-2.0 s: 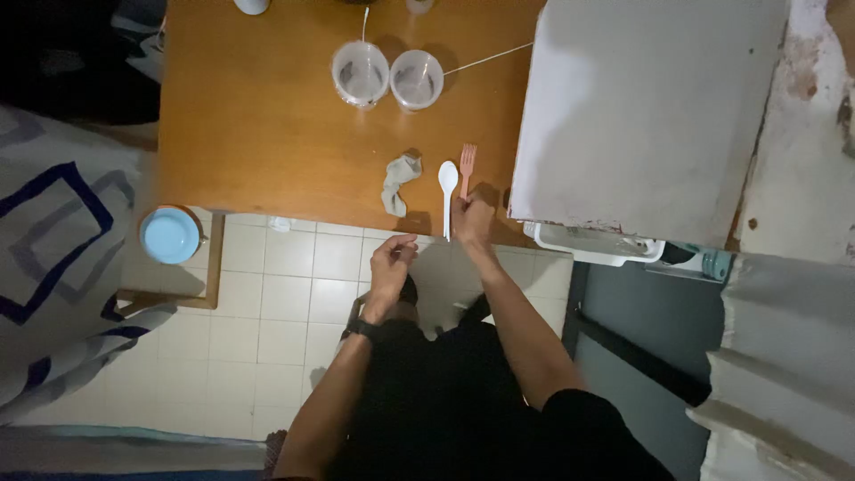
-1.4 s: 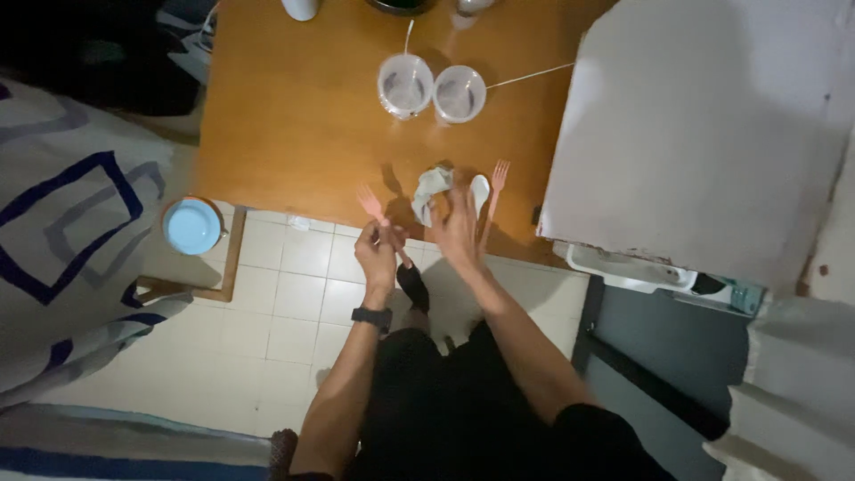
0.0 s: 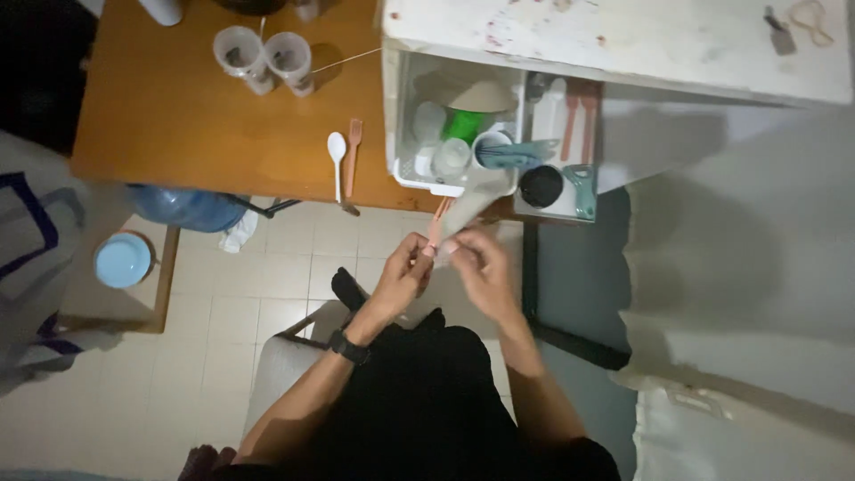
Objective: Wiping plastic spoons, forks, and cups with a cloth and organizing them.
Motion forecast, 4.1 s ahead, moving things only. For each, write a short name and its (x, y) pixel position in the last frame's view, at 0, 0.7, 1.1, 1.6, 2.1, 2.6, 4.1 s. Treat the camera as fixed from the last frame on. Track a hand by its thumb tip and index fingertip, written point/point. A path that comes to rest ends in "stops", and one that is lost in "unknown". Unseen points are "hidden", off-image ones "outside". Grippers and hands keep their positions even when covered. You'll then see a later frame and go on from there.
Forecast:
grey wiping cloth: (470, 207) (451, 246) (442, 239) (452, 264) (461, 229) (398, 192) (294, 145)
pink plastic fork: (432, 240) (452, 275) (470, 251) (486, 220) (400, 237) (388, 255) (248, 191)
left hand: (430, 250)/(435, 256) (445, 280)/(452, 280) (458, 271)/(465, 272) (429, 244)/(433, 232) (408, 223)/(410, 249) (394, 252)/(399, 268) (250, 184)/(258, 192)
right hand: (448, 248)/(450, 245) (475, 255)/(461, 246) (473, 242)/(467, 251) (466, 248)/(455, 250) (480, 242)/(467, 257) (394, 216)/(386, 197) (295, 153)/(320, 152)

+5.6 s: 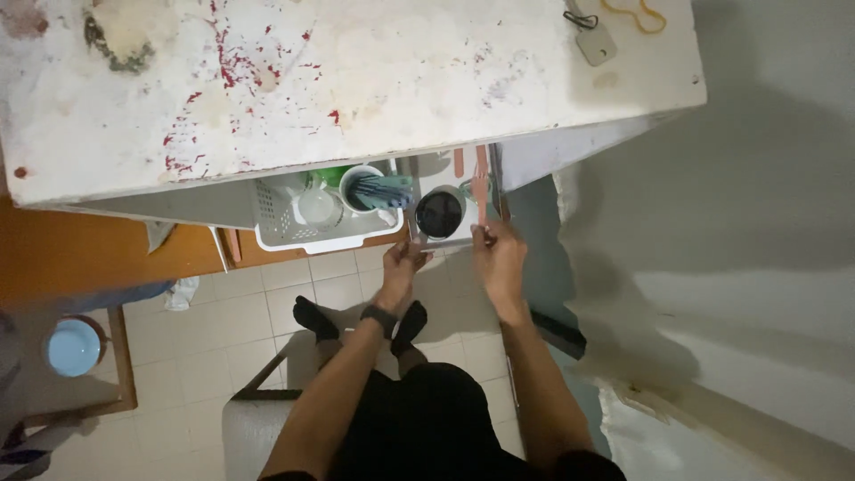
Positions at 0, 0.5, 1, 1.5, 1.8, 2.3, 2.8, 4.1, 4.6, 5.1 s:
grey wiping cloth: (158, 234) (158, 234) (158, 234) (158, 234) (158, 234) (158, 234) (158, 234) (85, 255) (206, 301) (331, 303)
pink plastic fork: (481, 214) (463, 178) (460, 177) (458, 178) hidden hidden hidden hidden hidden hidden
pink plastic fork: (232, 243) (232, 243) (232, 243) (232, 243) (232, 243) (232, 243) (231, 209) (63, 287) (158, 298) (332, 353)
clear cutlery tray: (456, 198) (445, 223) (443, 225) (440, 225) (446, 210) (419, 210) stops
left hand: (418, 243)/(418, 236) (412, 283)/(415, 275) (414, 284)/(420, 278) (416, 279)/(420, 274) (421, 257)/(424, 253) (359, 287)/(359, 274) (185, 295)/(192, 285) (79, 277)/(101, 286) (197, 303)/(192, 308) (340, 332)/(353, 336)
right hand: (479, 224)/(481, 224) (464, 175)/(461, 186) (457, 176)/(461, 183) (453, 179)/(464, 180) (457, 255)/(458, 247) (313, 303)/(315, 290) (235, 227)/(249, 238) (115, 274)/(106, 272) (219, 297)/(227, 290) (325, 313)/(357, 282)

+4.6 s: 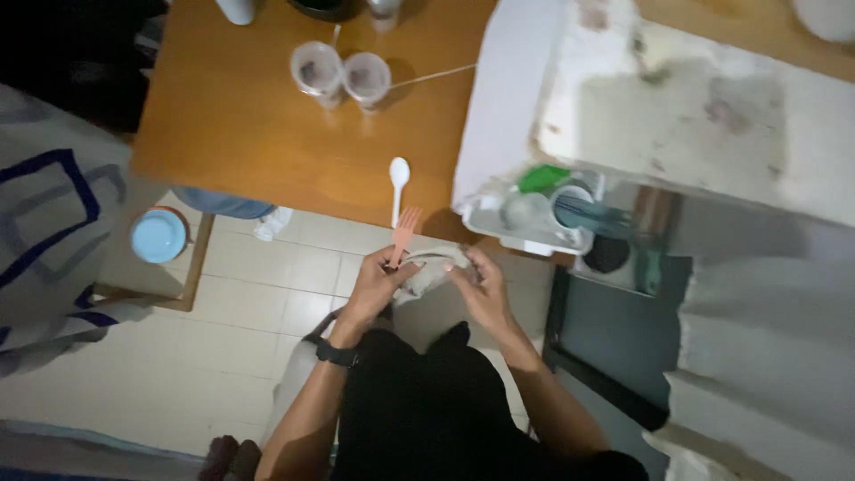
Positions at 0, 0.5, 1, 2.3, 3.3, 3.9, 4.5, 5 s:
grey wiping cloth: (430, 267) (569, 310) (662, 308) (515, 349) (400, 253) (352, 206) (356, 204) (368, 194)
pink plastic fork: (398, 251) (545, 360) (587, 350) (555, 325) (406, 288) (336, 237) (293, 188) (323, 167)
left hand: (419, 265)/(412, 268) (542, 337)/(550, 345) (563, 347)/(568, 360) (543, 316)/(552, 319) (403, 286)/(418, 295) (342, 246)/(351, 257) (301, 210)/(316, 219) (313, 205)/(320, 208)
right hand: (448, 268)/(452, 263) (572, 320)/(605, 302) (679, 324)/(688, 313) (524, 345)/(507, 343) (418, 247)/(414, 218) (350, 201)/(342, 185) (350, 198)/(357, 195) (337, 194)/(350, 174)

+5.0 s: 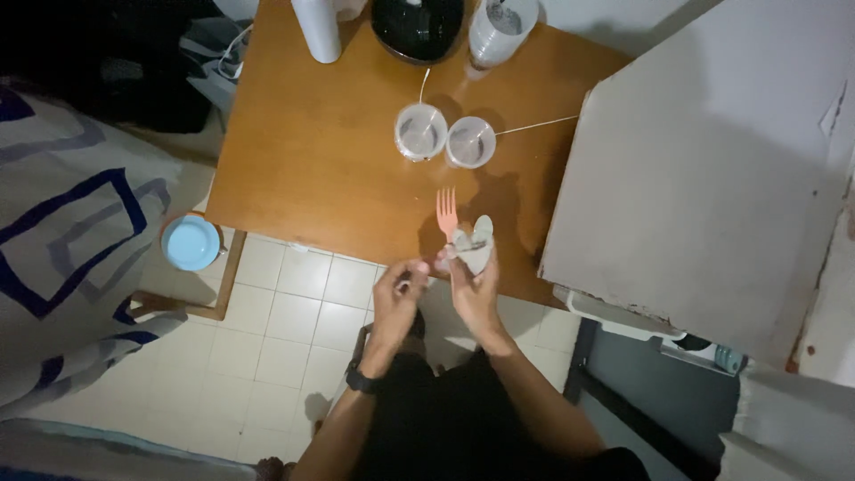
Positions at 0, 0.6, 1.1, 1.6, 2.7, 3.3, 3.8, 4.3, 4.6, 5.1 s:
grey wiping cloth: (472, 250) (445, 235) (429, 209) stops
pink plastic fork: (449, 237) (386, 244) (500, 314) (723, 377) (741, 276) (762, 285) hidden hidden hidden hidden
clear cutlery tray: (704, 355) (704, 355) (704, 355) (704, 355) (779, 336) (759, 335) (752, 303) (710, 322) stops
left hand: (426, 268)/(425, 265) (377, 231)/(386, 235) (506, 316)/(506, 316) (647, 334)/(630, 333) (671, 363)/(655, 347) (669, 366)/(654, 350) (663, 321)/(663, 313) (558, 345)/(571, 330) (465, 309)/(468, 302) (438, 293)/(441, 284)
right hand: (448, 254)/(463, 235) (435, 229)/(460, 214) (507, 339)/(509, 324) (714, 396)/(721, 390) (743, 283)/(731, 291) (763, 291)/(754, 295) (707, 387)/(704, 384) (593, 357)/(591, 354) (494, 277)/(493, 272) (483, 256)/(476, 270)

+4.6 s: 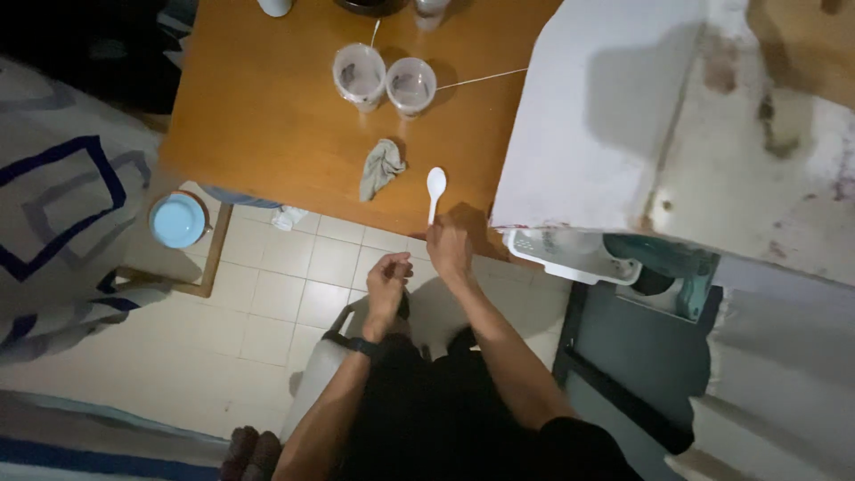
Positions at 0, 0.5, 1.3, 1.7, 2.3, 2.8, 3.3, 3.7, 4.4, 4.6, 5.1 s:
grey wiping cloth: (381, 167) (381, 167) (381, 167) (381, 167) (349, 171) (395, 248) (539, 349) (584, 339) (596, 310) (577, 318) (549, 340)
white plastic spoon: (434, 196) (428, 193) (425, 188) (410, 183) (312, 206) (383, 260) (525, 339) (583, 361) (598, 336) (603, 325) (559, 301)
left hand: (404, 262)/(408, 256) (375, 244)/(380, 236) (393, 204)/(394, 204) (387, 192)/(389, 195) (310, 203)/(319, 210) (384, 267)/(389, 278) (523, 351)/(515, 357) (591, 380)/(573, 379) (606, 359)/(604, 353) (600, 353)/(599, 347) (564, 301)/(569, 303)
right hand: (433, 230)/(436, 226) (427, 211)/(421, 226) (425, 210)/(423, 218) (409, 210)/(407, 209) (352, 164)/(360, 161) (388, 247)/(389, 223) (556, 343)/(540, 342) (609, 369)/(601, 358) (641, 336)/(621, 334) (615, 339)/(599, 348) (571, 346)/(560, 326)

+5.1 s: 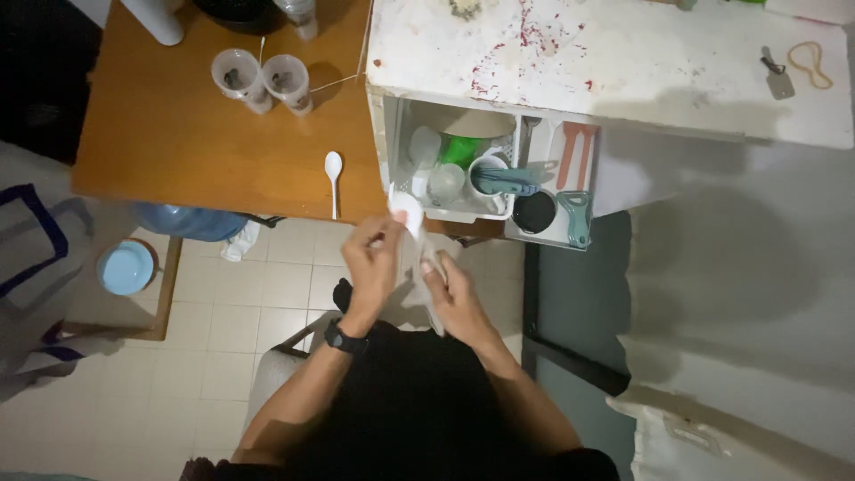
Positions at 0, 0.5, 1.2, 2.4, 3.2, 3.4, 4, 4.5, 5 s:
grey wiping cloth: (425, 278) (437, 205) (292, 227) (287, 173) stops
white plastic spoon: (413, 231) (371, 233) (280, 251) (457, 261) (577, 237) (570, 204) (548, 177) (552, 176) hidden
clear cutlery tray: (554, 183) (554, 183) (554, 183) (554, 183) (562, 188) (564, 198) (556, 223) (556, 225) (559, 209)
left hand: (396, 218)/(405, 222) (372, 228)/(380, 242) (278, 254)/(287, 263) (457, 265)/(459, 259) (501, 233)/(506, 235) (508, 249)/(509, 245) (499, 284)/(500, 281) (500, 287)/(503, 283) (510, 251)/(508, 244)
right hand: (425, 266)/(425, 258) (442, 247)/(437, 229) (292, 231)/(271, 220) (453, 284)/(458, 273) (576, 253)/(575, 249) (569, 221)/(567, 218) (544, 184)/(546, 191) (548, 183)/(555, 180) (541, 268)/(540, 261)

